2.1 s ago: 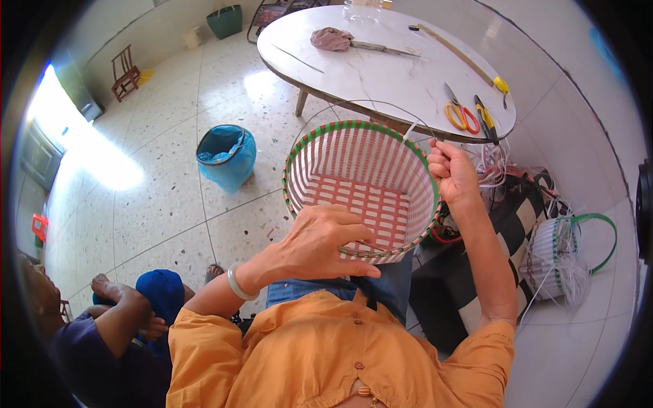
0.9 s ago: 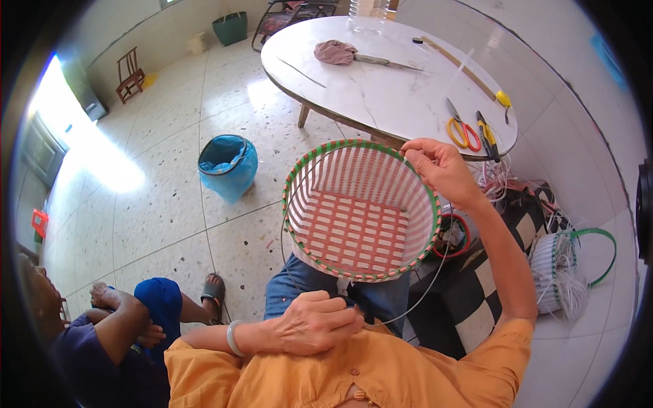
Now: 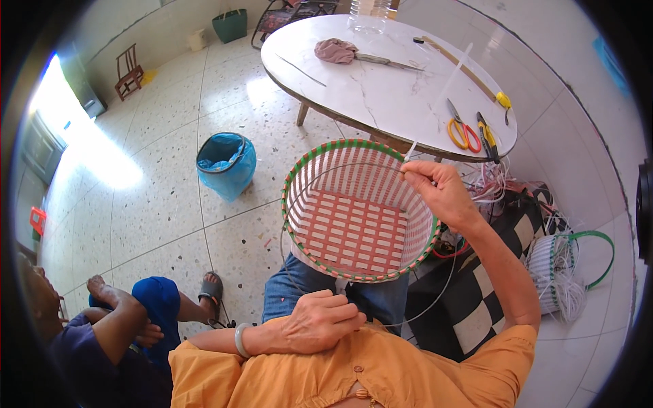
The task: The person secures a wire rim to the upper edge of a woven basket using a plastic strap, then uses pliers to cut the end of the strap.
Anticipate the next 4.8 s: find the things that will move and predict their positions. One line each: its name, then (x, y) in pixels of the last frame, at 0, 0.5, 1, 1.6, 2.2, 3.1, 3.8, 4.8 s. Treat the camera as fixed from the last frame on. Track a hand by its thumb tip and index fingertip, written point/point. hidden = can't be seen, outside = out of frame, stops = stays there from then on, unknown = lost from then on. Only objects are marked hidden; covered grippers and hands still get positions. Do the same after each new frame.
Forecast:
thin metal wire hoop: (442, 293) (437, 266) (343, 132) (347, 137) (350, 137) (350, 139) (341, 138) (348, 141)
left hand: (346, 332)/(360, 318) (341, 311)/(359, 302) (340, 282)/(347, 278) (338, 280)/(350, 276) (340, 277)/(350, 271) (329, 281)/(347, 250) (314, 270)/(317, 237) (349, 292)/(350, 271)
right hand: (407, 174)/(400, 172) (403, 151)/(396, 152) (401, 164)/(395, 141) (444, 175)/(434, 168) (382, 281)/(383, 268) (370, 280)/(373, 274) (370, 277)/(374, 274) (372, 283)/(377, 278)

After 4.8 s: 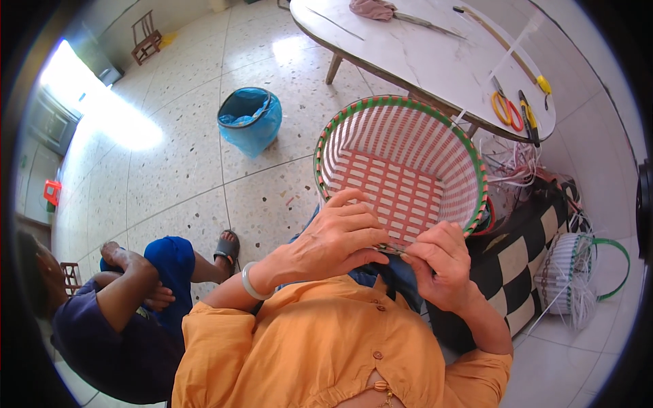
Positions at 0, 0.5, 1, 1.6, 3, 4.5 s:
left hand: (381, 264)/(384, 241) (379, 251)/(378, 243) (377, 253)/(381, 240) (372, 246)/(378, 241) (385, 259)/(384, 251) (370, 261)/(381, 259)
right hand: (407, 256)/(414, 252) (404, 255)/(412, 251) (404, 255)/(413, 252) (401, 256)/(413, 254) (401, 258)/(412, 256) (482, 176)/(487, 176)

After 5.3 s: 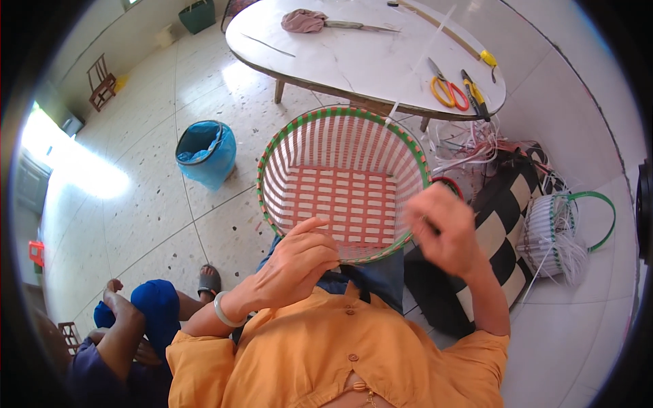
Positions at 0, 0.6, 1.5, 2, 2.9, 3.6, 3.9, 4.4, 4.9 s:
thin metal wire hoop: (342, 104) (338, 105) (345, 105) (332, 105) (322, 109) (316, 111) (315, 111) (314, 106) (319, 107)
yellow and black pliers: (474, 93) (474, 93) (474, 93) (486, 93) (431, 277) (413, 279) (407, 279) (408, 270) (414, 273)
right hand: (405, 215)/(418, 201) (358, 272)/(361, 261) (473, 115)/(478, 112) (491, 100)/(484, 105) (457, 298)/(454, 280) (454, 294)/(460, 284) (453, 293)/(462, 285) (458, 274)/(467, 268) (462, 285)/(469, 277)

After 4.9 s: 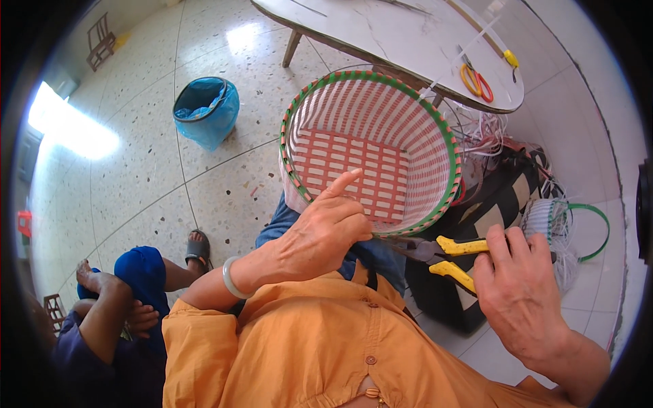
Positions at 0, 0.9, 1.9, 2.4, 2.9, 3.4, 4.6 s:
thin metal wire hoop: (365, 66) (370, 67) (369, 62) (369, 63) (379, 61) (379, 63) (368, 65)
yellow and black pliers: (443, 256) (444, 249) (410, 204) (448, 259) (439, 267) (437, 264) (452, 167)
right hand: (487, 274)/(495, 266) (490, 257)/(499, 251) (414, 244)/(419, 220) (477, 270)/(481, 256) (469, 285)/(477, 276) (468, 279)/(484, 265) (472, 222)/(489, 202)

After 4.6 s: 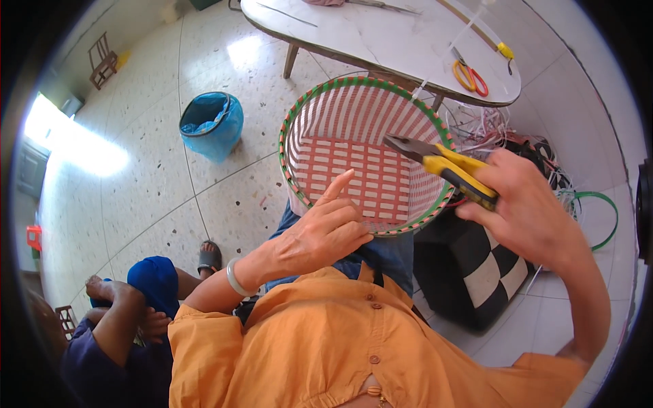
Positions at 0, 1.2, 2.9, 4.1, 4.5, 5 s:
red and white woven basket with green rim: (367, 157) (372, 158) (379, 183) (330, 171) (324, 174) (325, 173)
thin metal wire hoop: (364, 70) (364, 71) (447, 142) (428, 169) (354, 255) (364, 254)
yellow and black pliers: (442, 162) (314, 180) stops
left hand: (368, 236)/(365, 232) (368, 235)/(357, 236) (307, 181)/(304, 205) (280, 105)/(272, 108) (275, 112)/(269, 112) (279, 111)/(274, 109)
right hand: (474, 219)/(490, 199) (402, 246)/(406, 243) (305, 207)/(313, 210) (395, 196)/(408, 229) (397, 196)/(415, 238) (412, 199)/(432, 237)

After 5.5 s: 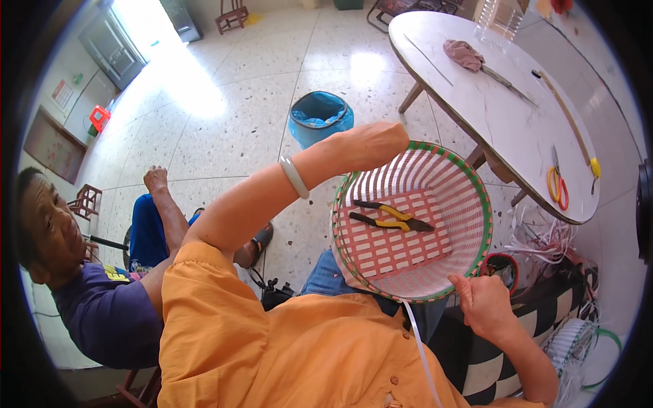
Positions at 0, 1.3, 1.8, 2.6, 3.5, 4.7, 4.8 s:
red and white woven basket with green rim: (411, 221) (412, 233) stops
thin metal wire hoop: (410, 302) (405, 319) (405, 319) (404, 318) (403, 321) (413, 326) (412, 326)
yellow and black pliers: (393, 218) (393, 218) (393, 218) (394, 218) (400, 252) (489, 162) (486, 149)
left hand: (389, 148)/(387, 146) (396, 171)/(386, 158) (390, 159)/(386, 157) (395, 153)/(385, 156) (401, 156)/(391, 158) (391, 162)/(395, 160) (392, 162)/(394, 160)
right hand: (452, 276)/(464, 306) (426, 154)/(417, 144) (426, 155)/(417, 146) (413, 227)/(414, 217) (373, 249)/(382, 249) (511, 203)/(509, 190) (526, 181)/(517, 167)

